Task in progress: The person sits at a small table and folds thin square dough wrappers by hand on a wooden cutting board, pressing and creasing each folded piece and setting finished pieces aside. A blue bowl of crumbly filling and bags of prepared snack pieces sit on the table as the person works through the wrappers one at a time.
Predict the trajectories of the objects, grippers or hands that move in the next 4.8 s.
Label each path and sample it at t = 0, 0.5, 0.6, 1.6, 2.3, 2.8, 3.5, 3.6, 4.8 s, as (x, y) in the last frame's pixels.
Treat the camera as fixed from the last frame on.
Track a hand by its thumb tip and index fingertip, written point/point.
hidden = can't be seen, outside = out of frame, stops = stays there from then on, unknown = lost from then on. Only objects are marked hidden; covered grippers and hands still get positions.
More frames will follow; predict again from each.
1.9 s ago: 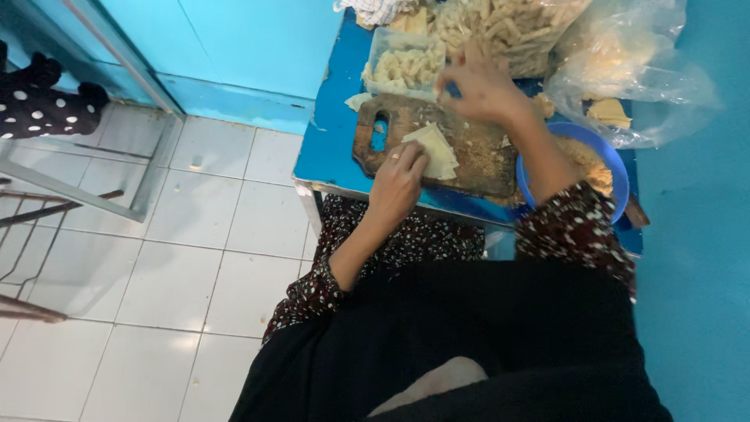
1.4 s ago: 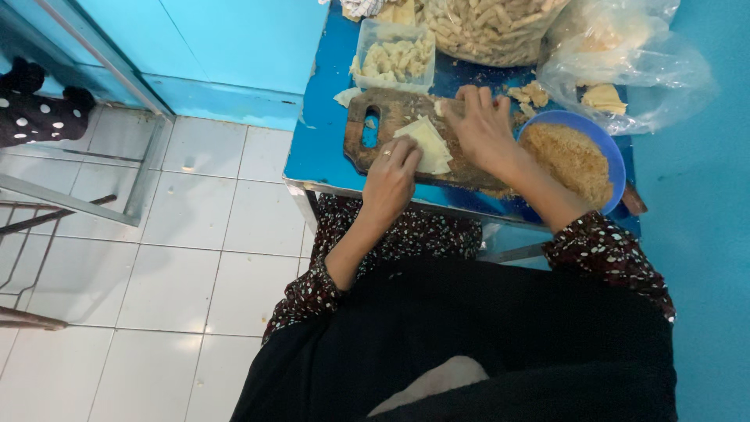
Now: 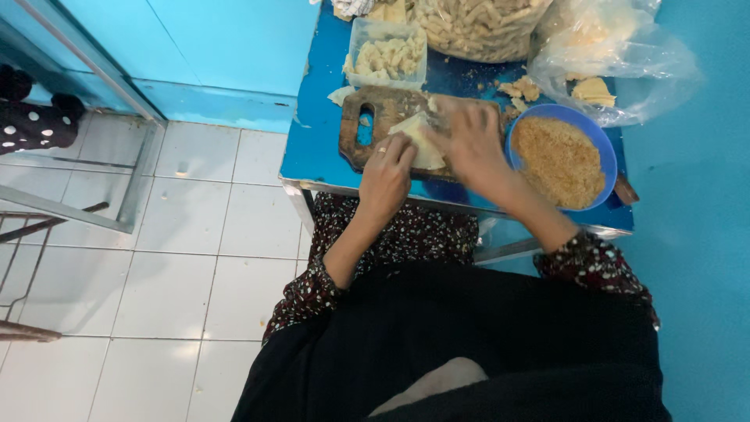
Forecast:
left hand: (406, 163)/(412, 146) (407, 156)/(419, 134) (408, 156)/(419, 134) (407, 144)/(400, 143) (407, 145)/(399, 143) (412, 142)/(413, 134) (406, 149)/(407, 144) (402, 154)/(404, 147) (412, 138)/(405, 135)
right hand: (448, 141)/(423, 122) (550, 140)/(537, 109) (548, 151)/(534, 114) (510, 145)/(530, 111) (451, 158)/(444, 147) (445, 150)/(444, 140) (429, 151)/(428, 143) (428, 155)/(428, 145) (428, 143)/(434, 139)

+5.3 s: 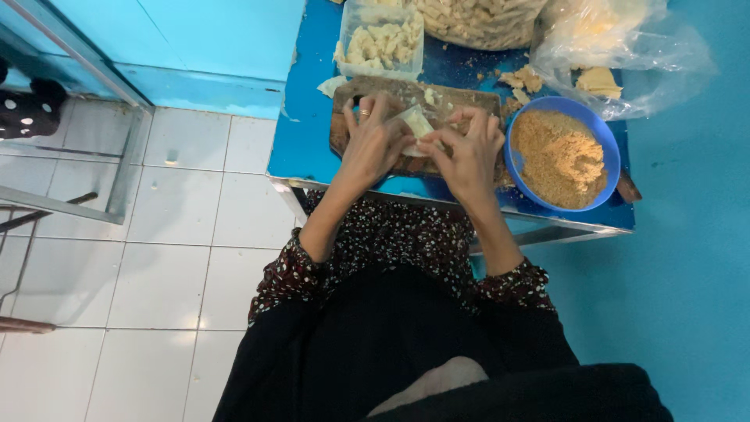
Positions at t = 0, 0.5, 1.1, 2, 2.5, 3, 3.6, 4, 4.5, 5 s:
thin pale dough wrapper: (416, 125) (415, 126) (411, 121) (432, 115) hidden hidden hidden hidden hidden hidden
left hand: (411, 143)/(405, 138) (409, 134)/(405, 130) (399, 132)/(402, 113) (403, 137)/(399, 122) (409, 140)/(404, 124) (393, 139)/(381, 130) (402, 141)/(390, 133) (394, 140)/(385, 135) (394, 140)/(385, 134) (400, 135)/(394, 131)
right hand: (419, 148)/(428, 141) (417, 142)/(428, 136) (414, 129)/(423, 125) (433, 123)/(432, 121) unknown

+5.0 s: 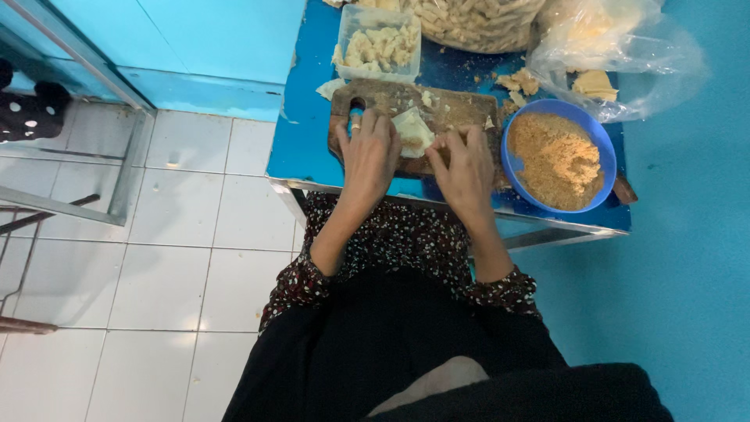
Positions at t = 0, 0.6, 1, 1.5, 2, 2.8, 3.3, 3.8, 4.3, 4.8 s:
thin pale dough wrapper: (411, 134) (409, 131) (420, 131) (415, 134) (421, 131) (416, 127) (410, 124) (412, 121) stops
left hand: (396, 136)/(389, 132) (385, 136)/(389, 113) (403, 130)/(409, 112) (394, 144)/(391, 139) (406, 138)/(406, 133) (404, 146)/(401, 144) (402, 138)/(396, 133) (399, 135)/(397, 133) stops
right hand: (428, 150)/(440, 145) (429, 145)/(436, 136) (433, 145)/(441, 138) (436, 147)/(443, 140) (439, 146)/(445, 140) (424, 140)/(429, 131) (413, 140)/(415, 135) (414, 142)/(420, 135) (412, 137)/(420, 124) (411, 134)/(418, 126)

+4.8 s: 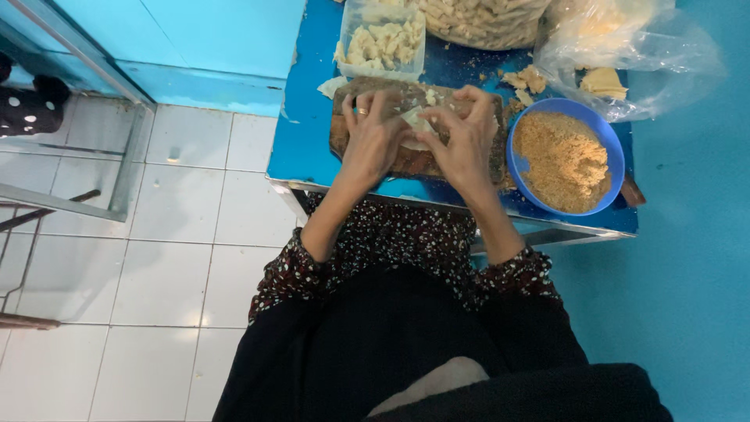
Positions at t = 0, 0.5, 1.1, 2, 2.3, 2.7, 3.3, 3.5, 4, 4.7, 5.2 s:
thin pale dough wrapper: (416, 121) (413, 116) (413, 119) (416, 123) (413, 120) (481, 68) hidden hidden hidden hidden hidden
left hand: (407, 135)/(404, 131) (396, 133)/(405, 118) (399, 136)/(396, 113) (403, 138)/(403, 126) (405, 136)/(403, 133) (411, 136)/(408, 127) (407, 131)/(406, 120) (394, 132)/(388, 125) (411, 149)/(401, 142) (397, 136)/(387, 135) (393, 136)/(387, 135)
right hand: (416, 139)/(423, 130) (416, 127)/(424, 120) (415, 97)/(431, 93) (421, 137)/(423, 129) (421, 140)/(419, 127) (495, 83)/(508, 75) (664, 12)/(671, 5) (568, 150)/(562, 110) (565, 205)/(550, 161) (471, 147)/(491, 111) (452, 127)/(451, 107)

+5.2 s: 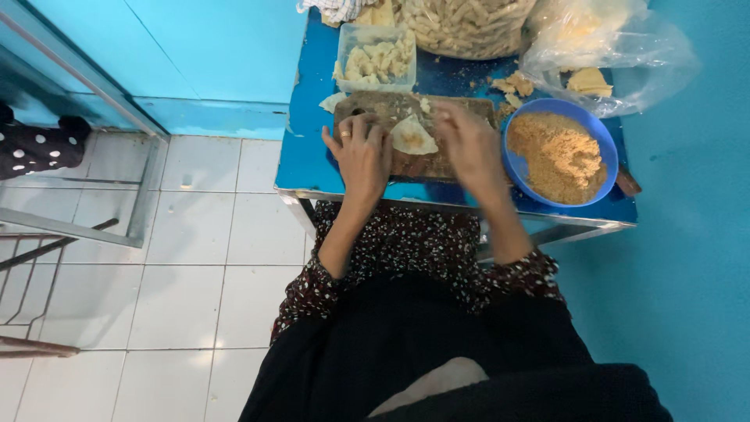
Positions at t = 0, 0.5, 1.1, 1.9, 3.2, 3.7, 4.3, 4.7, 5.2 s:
thin pale dough wrapper: (412, 137) (412, 137) (412, 137) (412, 137) (411, 134) (412, 128) (411, 123) stops
left hand: (388, 136)/(382, 136) (392, 128)/(386, 127) (388, 129)/(385, 118) (382, 136)/(381, 120) (400, 139)/(400, 116) (400, 143)/(399, 135) (404, 136)/(404, 131) (401, 132)/(403, 130) (400, 128)/(402, 121)
right hand: (439, 122)/(436, 105) (486, 143)/(469, 102) (464, 137)/(459, 112) (423, 131)/(422, 112) (422, 142)/(426, 131) (411, 157)/(416, 142) (415, 137)/(419, 130) stops

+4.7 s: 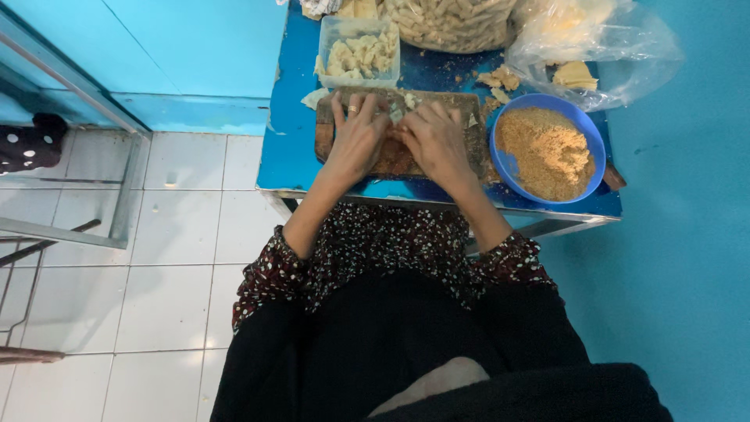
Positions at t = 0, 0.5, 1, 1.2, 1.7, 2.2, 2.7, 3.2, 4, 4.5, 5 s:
thin pale dough wrapper: (396, 118) (393, 118) (393, 119) (392, 115) (394, 116) (396, 110) (398, 105) (391, 132) (405, 140) (468, 28) hidden
left hand: (383, 133)/(384, 130) (382, 128)/(384, 121) (382, 129)/(382, 128) (380, 129)/(383, 120) (388, 126)/(383, 120) (385, 117)/(384, 112) (379, 115)/(382, 102) (386, 129)/(377, 124) (367, 123)/(362, 117) (362, 127)/(356, 118) (367, 130)/(359, 120)
right hand: (400, 136)/(404, 129) (400, 136)/(401, 131) (397, 133)/(402, 127) (399, 127)/(402, 123) (398, 131)/(402, 121) (399, 120)/(403, 110) (404, 113)/(405, 104) (401, 130)/(408, 111) (417, 140)/(417, 136) (495, 32)/(502, 13) outside

